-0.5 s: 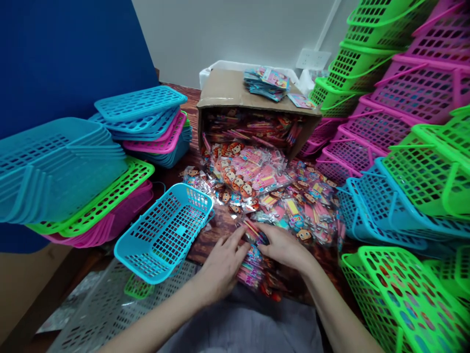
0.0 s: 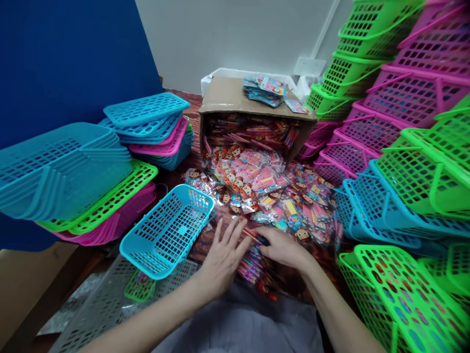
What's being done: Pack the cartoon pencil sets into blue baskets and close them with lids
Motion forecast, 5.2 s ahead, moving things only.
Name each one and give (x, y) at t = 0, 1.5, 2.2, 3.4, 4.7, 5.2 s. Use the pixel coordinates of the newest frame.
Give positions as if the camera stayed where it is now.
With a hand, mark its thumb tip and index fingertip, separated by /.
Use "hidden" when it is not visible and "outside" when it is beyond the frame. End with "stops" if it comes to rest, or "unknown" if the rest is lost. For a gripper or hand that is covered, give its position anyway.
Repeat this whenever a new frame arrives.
blue plastic basket: (168, 231) (168, 231) (174, 245) (191, 236) (186, 250) (173, 253)
bunch of cartoon pencil sets: (254, 260) (262, 251) (159, 224) (193, 230) (182, 260) (177, 253)
left hand: (232, 260)/(255, 235) (248, 270)/(249, 243) (172, 231)/(178, 225) (187, 241)/(187, 216) (151, 263)/(151, 240) (180, 257)/(183, 254)
right hand: (263, 248)/(249, 237) (271, 265)/(278, 244) (187, 264)/(178, 255) (207, 262)/(196, 259) (175, 248)/(186, 230) (194, 258)/(193, 265)

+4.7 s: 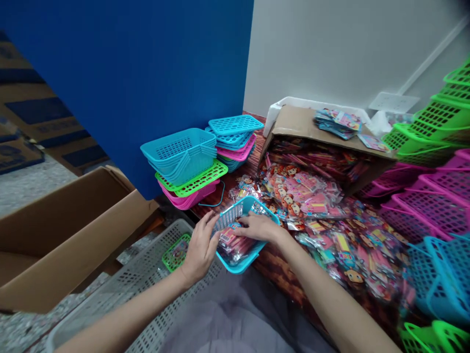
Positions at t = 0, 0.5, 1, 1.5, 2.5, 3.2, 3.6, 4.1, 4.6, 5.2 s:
blue plastic basket: (242, 234) (239, 230) (239, 230) (239, 230) (231, 236) (234, 210) (235, 199) (233, 194) stops
bunch of cartoon pencil sets: (237, 241) (239, 233) (240, 232) (242, 238) (235, 235) (238, 213) (239, 203) (235, 199) stops
bunch of cartoon pencil sets: hidden hidden hidden hidden hidden hidden (294, 268) (312, 281) (288, 246) (281, 260)
left hand: (219, 233)/(220, 217) (236, 239)/(236, 238) (236, 233)/(237, 235) (240, 237)/(237, 239) (224, 286)/(249, 252) unknown
right hand: (233, 230)/(238, 222) (247, 243)/(242, 250) (241, 242)/(238, 241) (249, 240)/(245, 247) (257, 217)/(248, 213) (238, 210)/(237, 200) (282, 264)/(275, 246) (333, 292)/(335, 276) unknown

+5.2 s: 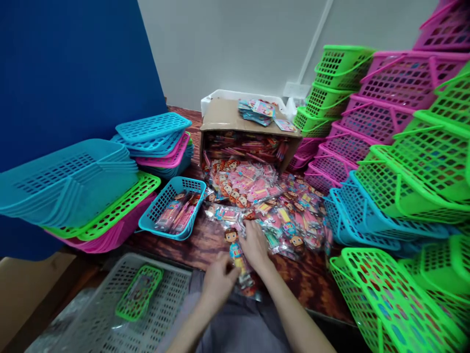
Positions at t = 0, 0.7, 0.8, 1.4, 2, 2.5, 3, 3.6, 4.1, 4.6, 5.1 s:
bunch of cartoon pencil sets: (239, 257) (247, 252) (245, 254) (256, 239) (254, 257) (245, 259) (245, 260) (242, 262) (236, 260) (239, 261) (246, 259)
left hand: (240, 267)/(237, 267) (245, 269)/(243, 254) (244, 271)/(245, 247) (234, 258)/(247, 243) (230, 264)/(243, 241) (231, 266)/(235, 245) (230, 268)/(239, 248) (232, 263)/(236, 261) (226, 266)/(229, 253) (225, 264)/(224, 238) (226, 262)/(238, 244)
right hand: (245, 234)/(244, 223) (257, 268)/(265, 253) (257, 266)/(262, 250) (267, 259)/(273, 239) (273, 258)/(276, 241) (267, 247)/(258, 241) (253, 254)/(252, 246) (286, 227)/(280, 209) (248, 260)/(243, 241) (264, 278)/(251, 257) (264, 267)/(262, 257)

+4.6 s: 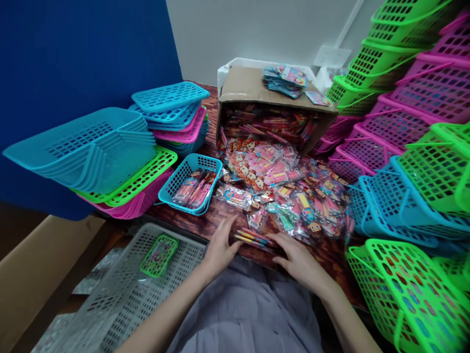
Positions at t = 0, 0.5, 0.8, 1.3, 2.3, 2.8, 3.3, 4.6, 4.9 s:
bunch of cartoon pencil sets: (253, 239) (261, 238) (266, 238) (269, 244) (259, 245) (254, 249) (266, 251) (264, 238) (255, 238)
cartoon pencil set packet: (236, 197) (236, 197) (236, 197) (236, 197) (236, 197) (240, 210) (271, 219) hidden hidden
left hand: (239, 241)/(239, 216) (240, 239)/(253, 224) (245, 240)/(246, 238) (244, 239)/(245, 240) (249, 246)/(251, 243) (242, 251)/(245, 249) (246, 249)/(254, 245) (226, 237)/(241, 226) (222, 237)/(229, 233)
right hand: (277, 257)/(265, 237) (278, 247)/(277, 238) (297, 242)/(294, 245) (292, 256)/(293, 234) (259, 235)/(252, 227) (249, 216)/(239, 201) (264, 229)/(263, 222) (310, 250)/(304, 239) (290, 242)/(297, 229)

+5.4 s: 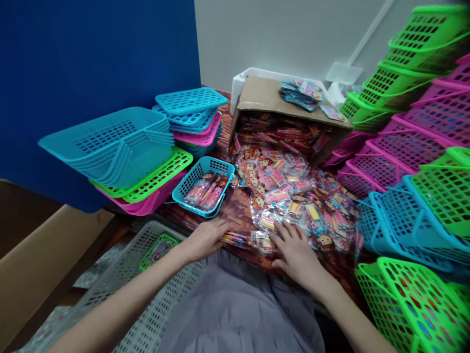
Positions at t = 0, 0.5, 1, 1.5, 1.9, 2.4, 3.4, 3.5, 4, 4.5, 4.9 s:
bunch of cartoon pencil sets: (239, 241) (238, 242) (241, 254) (248, 246) (249, 246) (249, 243) stops
left hand: (224, 238)/(228, 238) (221, 239)/(226, 236) (220, 243)/(227, 245) (231, 245)/(242, 240) (229, 244)/(243, 222) (230, 243)/(240, 216) (234, 240)/(239, 213) (233, 241)/(239, 214) (231, 242)/(239, 215) (232, 242)/(240, 215) (235, 241)/(239, 214)
right hand: (275, 253)/(268, 237) (274, 254)/(270, 246) (280, 237)/(275, 237) (261, 235)/(250, 215) (255, 242)/(255, 216) (253, 246)/(253, 219) (256, 245)/(259, 218) (255, 245)/(259, 218) (253, 248)/(254, 221) (254, 246)/(256, 220) (255, 246)/(259, 218)

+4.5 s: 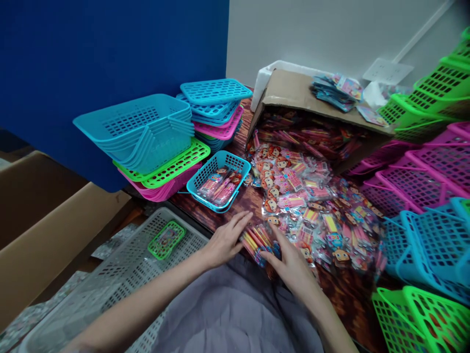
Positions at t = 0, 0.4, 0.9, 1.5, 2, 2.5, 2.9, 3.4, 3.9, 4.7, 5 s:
bunch of cartoon pencil sets: (260, 243) (260, 242) (260, 242) (261, 241) (258, 243) (260, 243) (259, 254) (270, 262) (272, 263) (263, 257) (260, 257)
cartoon pencil set packet: hidden hidden hidden hidden hidden hidden (302, 256) (301, 258) (325, 281) (270, 238) (265, 236)
left hand: (241, 240)/(253, 214) (244, 240)/(252, 213) (243, 240)/(251, 213) (245, 240)/(250, 212) (241, 241)/(249, 216) (244, 241)/(251, 215) (246, 241)/(267, 225) (253, 248)/(265, 244) (248, 248)/(263, 244) stops
right hand: (264, 248)/(269, 222) (265, 248)/(272, 221) (264, 248)/(274, 220) (267, 245)/(277, 220) (265, 250)/(273, 222) (272, 245)/(278, 221) (265, 252)/(267, 227) (301, 260)/(307, 249) (321, 269)/(318, 266) (272, 244)/(268, 226) (277, 251)/(267, 232)

